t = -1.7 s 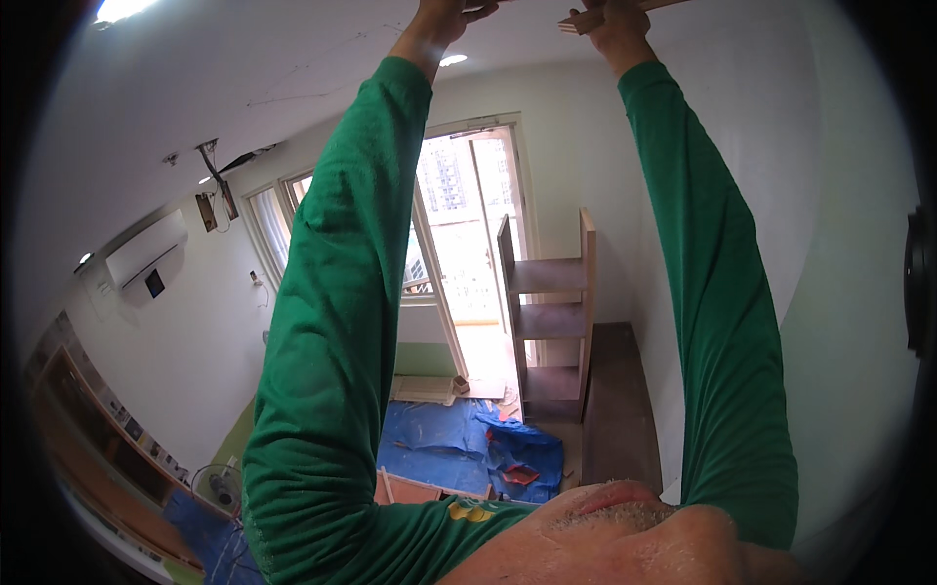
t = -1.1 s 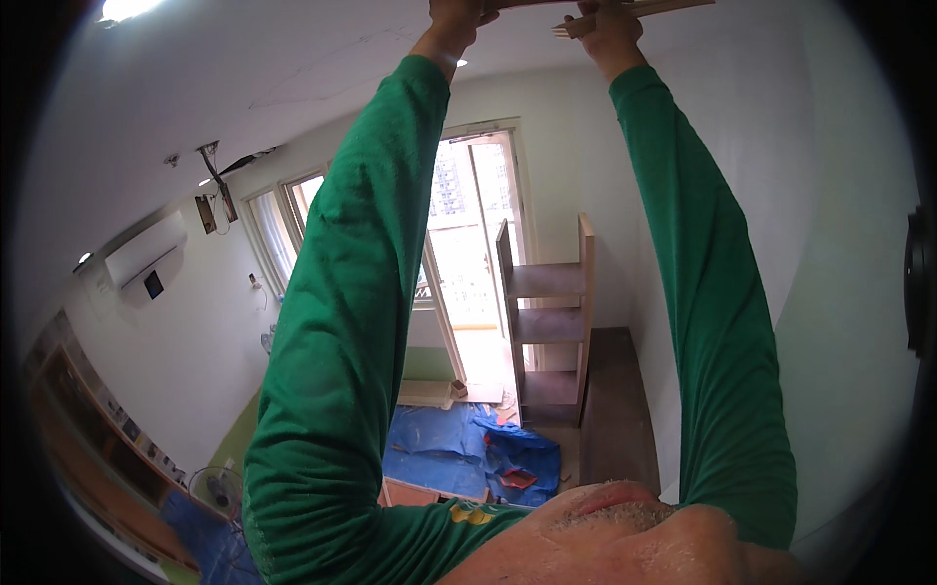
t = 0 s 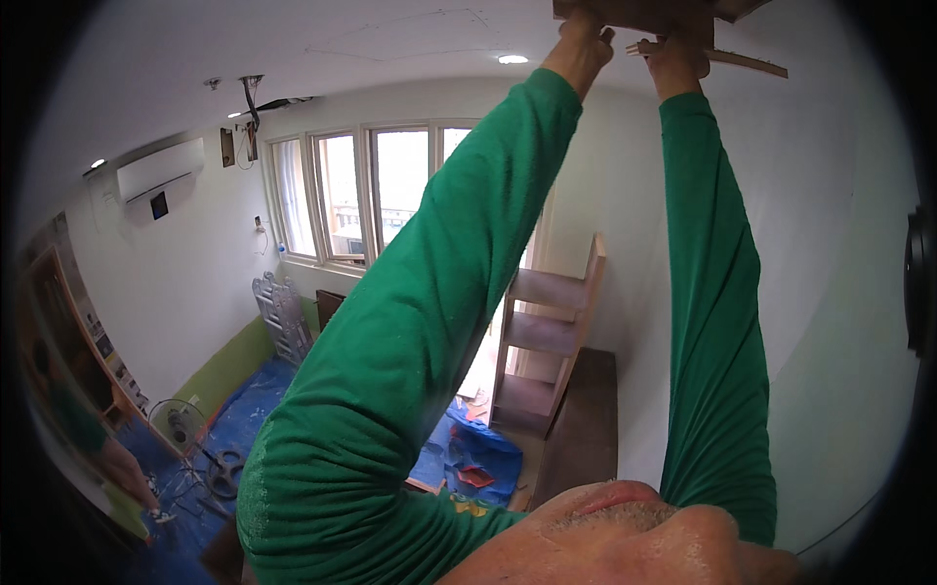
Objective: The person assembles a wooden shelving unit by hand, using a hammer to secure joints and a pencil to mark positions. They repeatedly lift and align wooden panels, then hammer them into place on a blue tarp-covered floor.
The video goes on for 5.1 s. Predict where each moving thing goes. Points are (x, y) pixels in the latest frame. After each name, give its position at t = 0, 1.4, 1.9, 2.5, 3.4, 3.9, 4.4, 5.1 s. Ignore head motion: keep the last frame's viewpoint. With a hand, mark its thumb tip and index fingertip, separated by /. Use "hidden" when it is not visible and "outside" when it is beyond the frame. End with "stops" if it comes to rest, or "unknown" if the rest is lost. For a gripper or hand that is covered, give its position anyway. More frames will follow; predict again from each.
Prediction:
wide plywood board: (637, 13) (514, 419) (405, 477) (448, 479) (546, 398) (625, 104) (604, 66) (576, 22)
thin plywood strip: (709, 54) (536, 411) (506, 492) (494, 547) (495, 511) stops
left hand: outside (491, 380)/(510, 381) (378, 443)/(389, 444) (424, 438)/(436, 443) (519, 370)/(527, 364) (596, 94)/(591, 81) (620, 15)/(606, 6) (619, 6)/outside
right hand: (672, 23)/(677, 25) (537, 437)/(552, 414) (491, 518)/(514, 516) (477, 560)/(502, 562) unknown

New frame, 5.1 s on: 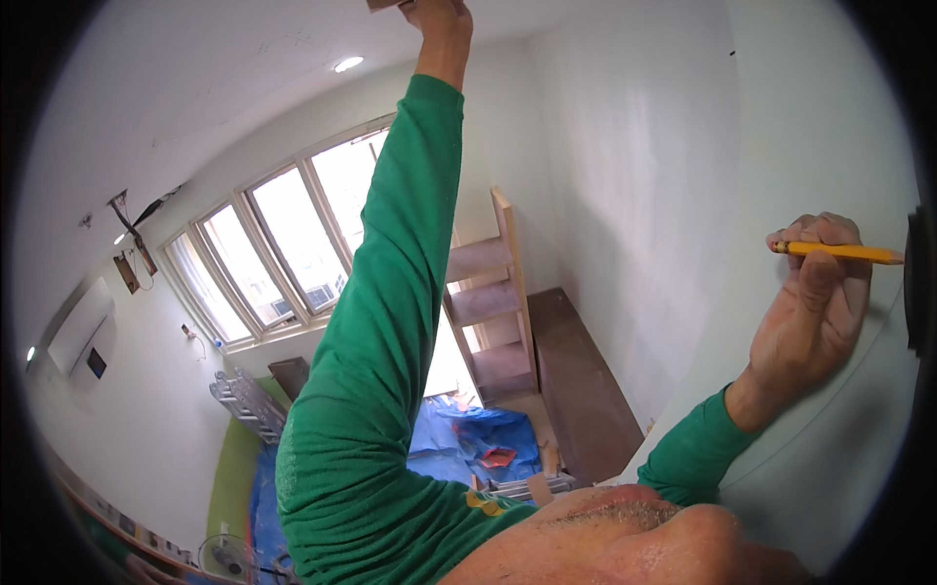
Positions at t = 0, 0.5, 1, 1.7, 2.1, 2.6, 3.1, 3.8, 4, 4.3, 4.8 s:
wide plywood board: (388, 4) outside outside hidden hidden hidden hidden hidden hidden hidden (435, 383)
yellow pencil: (837, 252) (849, 264) (849, 264) hidden hidden hidden hidden hidden hidden hidden (620, 374)
left hand: outside outside outside outside outside outside outside outside outside outside (446, 388)/(436, 383)
right hand: (819, 253)/(810, 228) (825, 269)/(814, 237) (823, 271)/(814, 240) outside outside outside outside outside outside outside (620, 384)/(617, 384)

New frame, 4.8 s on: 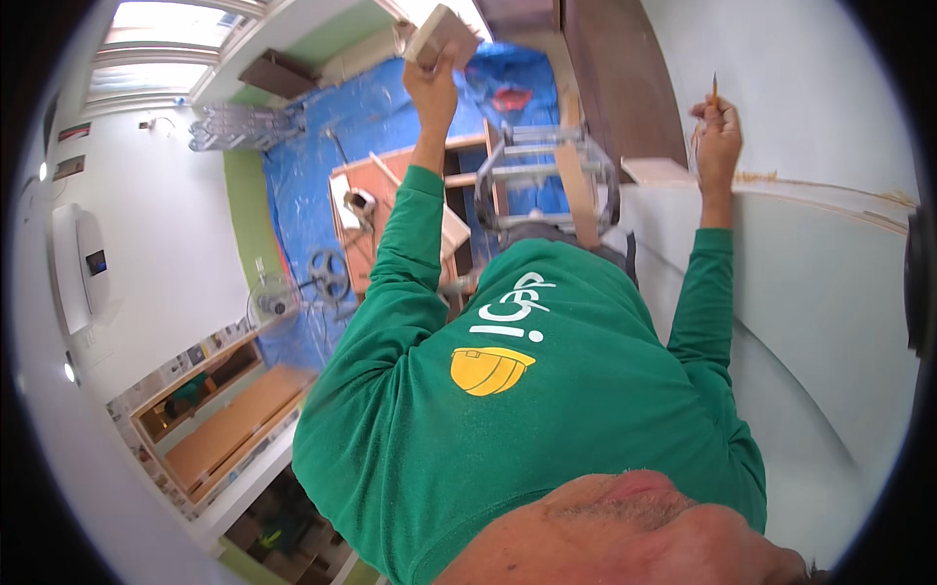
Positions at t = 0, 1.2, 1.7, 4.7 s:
wide plywood board: (442, 38) (479, 169) (493, 157) (492, 360)
yellow pencil: (714, 94) (611, 156) (632, 136) hidden
left hand: (460, 44)/(445, 37) (484, 173)/(486, 161) (495, 161)/(493, 153) (492, 367)/(485, 362)
right hand: (713, 107)/(706, 102) (609, 169)/(613, 167) (629, 150)/(630, 148) (566, 388)/(556, 380)

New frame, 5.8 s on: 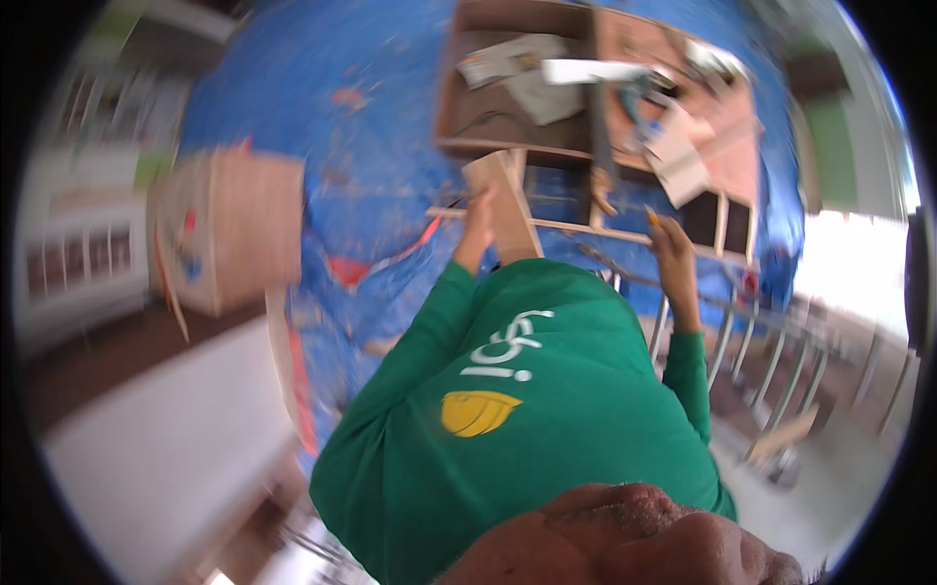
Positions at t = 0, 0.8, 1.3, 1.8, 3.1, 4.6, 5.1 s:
wide plywood board: (504, 205) (532, 203) (506, 195) (450, 203) (417, 210) (512, 360) (536, 254)
yellow pencil: (653, 219) (651, 306) (657, 348) (698, 351) (746, 335) hidden hidden
metal try square: hidden hidden hidden hidden hidden (650, 73) (707, 60)
left hand: (494, 182)/(501, 182) (529, 172)/(532, 181) (495, 158)/(504, 169) (429, 174)/(442, 179) (396, 184)/(409, 188) (487, 303)/(481, 319) (517, 221)/(511, 241)
right hand: (656, 230)/(651, 223) (650, 313)/(647, 310) (655, 348)/(654, 347) (692, 351)/(692, 351) (740, 323)/(749, 328) (690, 73)/(687, 75) (710, 73)/(706, 75)

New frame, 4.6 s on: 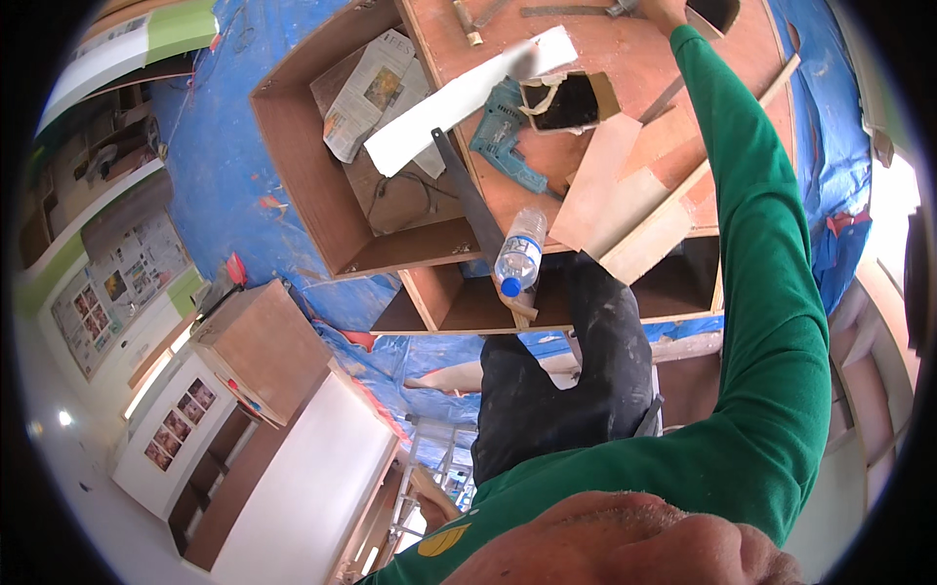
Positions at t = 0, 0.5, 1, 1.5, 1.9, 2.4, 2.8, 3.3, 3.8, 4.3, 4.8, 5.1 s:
wide plywood board: (433, 494) (431, 426) (383, 373) (390, 466) (359, 430) (350, 438) (349, 436) (370, 462) (378, 465) (379, 482) (385, 492) (403, 491)
yellow pencil: hidden hidden (761, 582) (313, 460) (391, 469) (455, 567) outside (318, 502) (315, 533) (444, 524) (446, 534) (476, 533)
metal try square: (574, 10) outside (583, 571) (432, 469) (361, 417) (354, 509) (393, 546) (399, 482) (407, 463) (411, 456) (417, 451) (451, 457)
left hand: (408, 461)/(421, 452) (403, 410)/(417, 406) (344, 360)/(364, 328) (389, 485)/(405, 443) (320, 439)/(342, 392) (323, 444)/(341, 412) (276, 422)/(329, 406) (332, 469)/(345, 433) (306, 464)/(338, 425) (324, 482)/(345, 448) (344, 510)/(346, 448) (376, 522)/(370, 437)
right hand: outside outside (744, 574)/(745, 528) (320, 470)/(349, 463) (379, 478)/(401, 450) (408, 545)/(410, 509) (404, 569)/(411, 549) (316, 505)/(356, 484) (316, 528)/(290, 523) (410, 523)/(422, 487) (406, 527)/(429, 504) (445, 537)/(463, 506)

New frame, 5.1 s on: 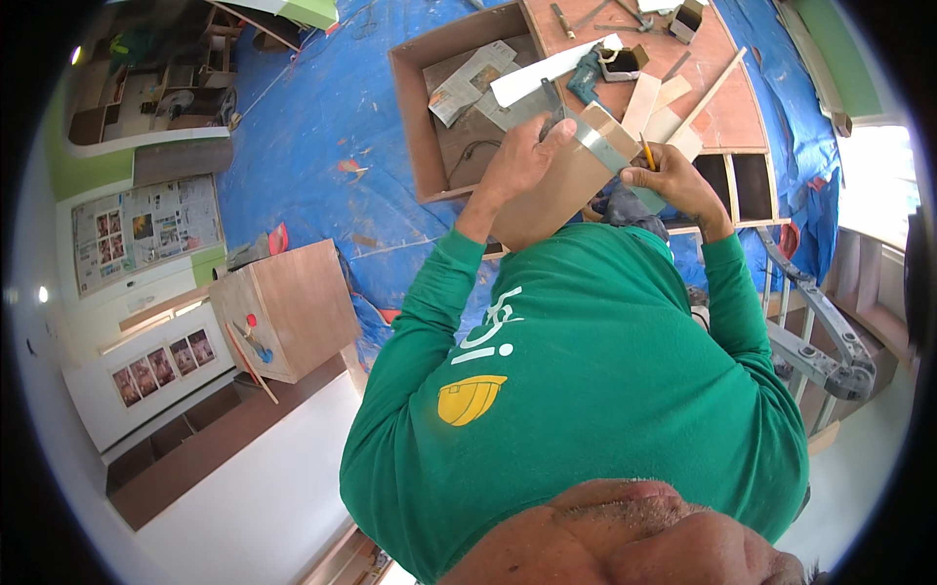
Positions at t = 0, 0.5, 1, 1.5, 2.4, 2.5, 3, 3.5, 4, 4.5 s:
yellow pencil: (647, 152) (653, 129) (629, 113) (621, 105) (618, 103) (617, 101) (626, 105) (632, 104) (658, 107) (706, 114)
metal try square: (603, 151) (619, 165) (609, 157) (605, 148) (601, 144) (601, 144) (612, 148) stops
left hand: (572, 126)/(547, 124) (596, 134)/(582, 138) (579, 124)/(570, 123) (571, 115)/(560, 118) (582, 125)/(576, 112) (575, 119)/(572, 114) (589, 121)/(572, 115) (589, 123)/(576, 114) (591, 123)/(582, 115) (601, 118)/(585, 118)
right hand: (624, 167)/(624, 168) (633, 121)/(621, 149) (607, 115)/(615, 134) (601, 106)/(609, 126) (595, 107)/(609, 123) (594, 102)/(610, 117) (602, 109)/(618, 124) (613, 104)/(626, 119) (638, 101)/(631, 129) (728, 95)/(700, 99)

